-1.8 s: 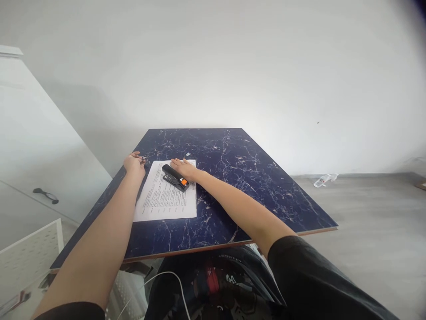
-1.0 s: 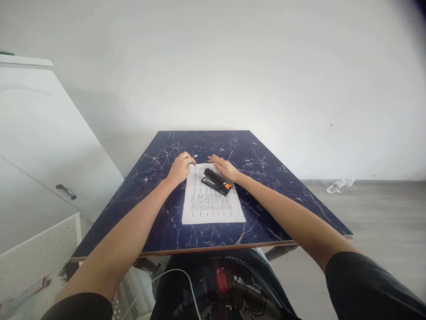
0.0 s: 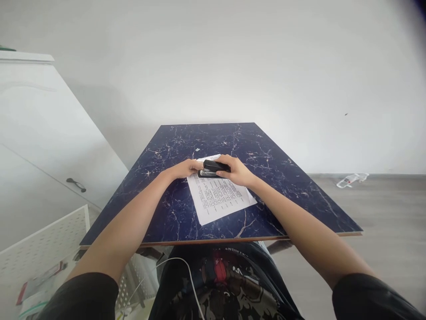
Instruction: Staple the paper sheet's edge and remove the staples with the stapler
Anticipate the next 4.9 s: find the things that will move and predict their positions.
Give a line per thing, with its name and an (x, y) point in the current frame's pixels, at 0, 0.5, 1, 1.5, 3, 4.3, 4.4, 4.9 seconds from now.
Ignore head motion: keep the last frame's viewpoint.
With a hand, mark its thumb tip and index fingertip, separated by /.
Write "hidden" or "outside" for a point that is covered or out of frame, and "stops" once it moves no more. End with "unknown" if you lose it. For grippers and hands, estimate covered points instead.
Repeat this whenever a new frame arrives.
black and orange stapler: (214, 169) (212, 170) (213, 171) (214, 172) (217, 158) (212, 180) stops
small silver staple strip: hidden hidden hidden hidden hidden (222, 154) (234, 150) (248, 149)
left hand: (201, 171)/(206, 176) (201, 166)/(209, 171) (203, 171)/(209, 174) (193, 150)/(200, 152) (202, 157)/(203, 157) (211, 157)/(212, 159) (204, 153)/(205, 159) (191, 162)/(193, 163)
right hand: (217, 172)/(212, 166) (215, 173)/(211, 167) (215, 173)/(211, 168) (224, 155)/(218, 161) (222, 164)/(208, 162) (225, 157)/(220, 150) (236, 153)/(233, 147) (248, 149)/(247, 148)

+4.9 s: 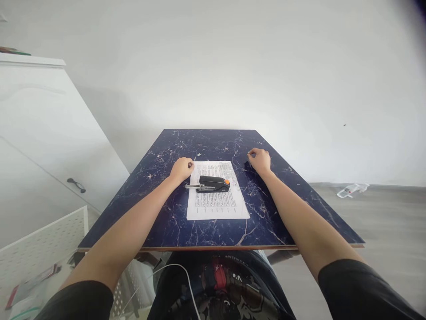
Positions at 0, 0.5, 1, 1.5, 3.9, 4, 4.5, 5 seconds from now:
small silver staple strip: (199, 155) (199, 155) (199, 155) (201, 157) (190, 185) (190, 185) (191, 186) hidden
left hand: (193, 166)/(195, 167) (192, 167)/(195, 167) (191, 167)/(194, 167) (192, 167)/(194, 166) (193, 167)/(194, 167) (193, 168)/(194, 167) (192, 168)/(194, 166) (185, 182)/(193, 180)
right hand: (250, 155)/(249, 154) (251, 155)/(249, 155) (213, 156)/(205, 152) (206, 158)/(201, 160) (195, 185)/(195, 187) (195, 184)/(194, 187) (195, 186)/(196, 189) (219, 192)/(217, 183)

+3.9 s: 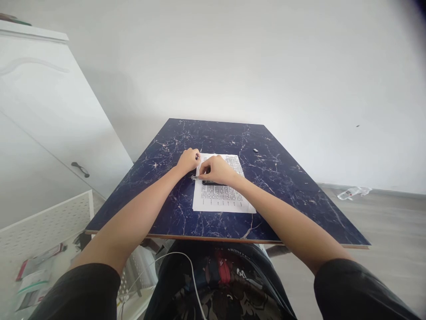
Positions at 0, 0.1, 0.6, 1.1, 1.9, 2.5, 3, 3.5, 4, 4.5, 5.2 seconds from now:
printed paper sheet: (222, 186) (222, 186) (222, 186) (222, 186) (222, 186) (222, 184) (218, 176) (214, 173) (215, 174) stops
black and orange stapler: (215, 181) (215, 181) (215, 181) (218, 176) (222, 176) (247, 160) (256, 162) (250, 168) (247, 170) (246, 167) (242, 168)
left hand: (198, 159)/(200, 158) (198, 159)/(200, 158) (198, 159)/(200, 158) (192, 173)/(199, 171) (209, 180)/(215, 171) (201, 162)/(196, 158) (202, 150)/(200, 148) (199, 146)/(198, 144) (198, 147)/(198, 145) stops
right hand: (202, 176)/(202, 179) (201, 176)/(201, 178) (202, 178)/(202, 181) (226, 185)/(224, 177) (227, 186)/(230, 180) (244, 163)/(242, 158) (255, 166)/(252, 162) (242, 169)/(246, 169) (247, 150)/(246, 163) (244, 153)/(243, 163) (240, 157)/(243, 164)

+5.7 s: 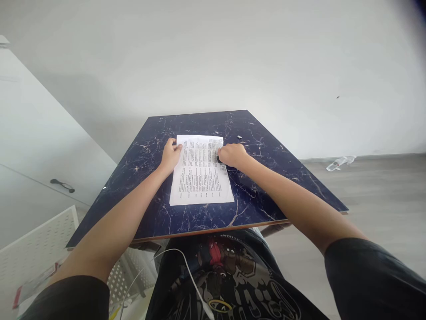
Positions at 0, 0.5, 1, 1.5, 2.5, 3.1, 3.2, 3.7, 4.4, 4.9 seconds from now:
printed paper sheet: (200, 169) (201, 173) (200, 177) (212, 177) (258, 169) (234, 172) (220, 173) (164, 181) (195, 176) (201, 175)
black and orange stapler: (223, 160) (240, 150) (196, 163) (207, 163) (256, 156) (236, 157) (222, 157) (164, 168) (198, 163) (203, 160)
small silver staple strip: (240, 137) (240, 137) (240, 137) (240, 137) (240, 137) hidden hidden hidden (153, 146) (153, 146)
left hand: (181, 145)/(180, 144) (183, 152)/(181, 148) (173, 147)/(171, 146) (173, 149)/(175, 150) (183, 148)/(186, 152) (155, 142)/(160, 145) (151, 142)/(156, 144) (127, 146)/(131, 145) (150, 141)/(155, 144) (185, 143)/(190, 149)
right hand: (220, 152)/(223, 157) (238, 133)/(241, 141) (186, 155)/(193, 160) (210, 170)/(207, 164) (251, 138)/(247, 139) (217, 150)/(213, 140) (203, 151)/(200, 142) (147, 162)/(143, 153) (193, 164)/(182, 158) (218, 134)/(213, 141)

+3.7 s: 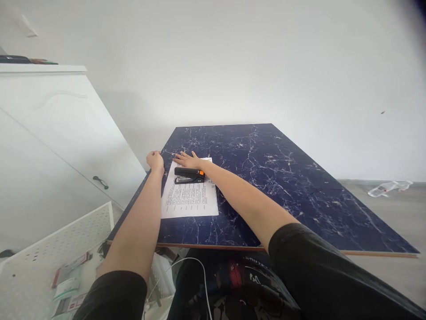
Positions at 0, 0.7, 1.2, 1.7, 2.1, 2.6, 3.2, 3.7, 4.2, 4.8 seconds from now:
printed paper sheet: (190, 188) (223, 187) (231, 187) stops
black and orange stapler: (190, 175) (224, 174) (229, 172) (229, 172) (229, 172) (232, 162) (237, 157) (231, 172) stops
small silver staple strip: hidden hidden hidden hidden hidden hidden hidden (222, 153) (232, 157) (266, 153)
small silver staple strip: hidden (183, 154) (185, 155) (185, 155) (185, 155) (185, 155) (185, 155) (185, 155) (185, 155) (199, 155)
left hand: (159, 152)/(163, 151) (180, 150)/(184, 152) (213, 154)/(217, 159) (209, 154)/(213, 159) (207, 148)/(212, 158) (204, 144)/(211, 154) (216, 154)/(215, 153) (222, 152)/(221, 147) (224, 153)/(220, 153) (184, 160)/(186, 159)
right hand: (176, 168)/(172, 160) (219, 175)/(207, 168) (247, 147)/(240, 153) (237, 156)/(238, 165) (239, 154)/(237, 164) (238, 165)/(228, 161) (244, 158)/(236, 153) (230, 175)/(231, 171) (234, 160)/(231, 156) (266, 153)/(267, 147)

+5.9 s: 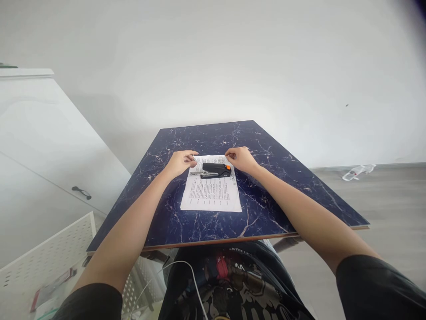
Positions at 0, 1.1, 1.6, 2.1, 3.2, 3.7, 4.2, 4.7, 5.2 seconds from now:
printed paper sheet: (211, 184) (211, 184) (211, 184) (211, 184) (211, 184) (217, 185) (208, 177) (212, 173) (212, 172)
black and orange stapler: (216, 170) (215, 170) (215, 170) (215, 170) (216, 170) (234, 160) (256, 163) (250, 164) (245, 165)
left hand: (198, 164)/(199, 157) (201, 173)/(202, 171) (201, 175)/(202, 173) (200, 175)/(201, 175) (205, 173)/(210, 166) (196, 169)/(188, 165) (190, 158)/(190, 157) (191, 155)/(193, 154) (192, 154)/(194, 153)
right hand: (228, 157)/(225, 158) (228, 159)/(224, 160) (228, 159)/(224, 161) (228, 160)/(224, 161) (222, 178)/(226, 173) (228, 164)/(230, 160) (246, 167)/(248, 165) (237, 147)/(244, 159) (229, 150)/(241, 160)

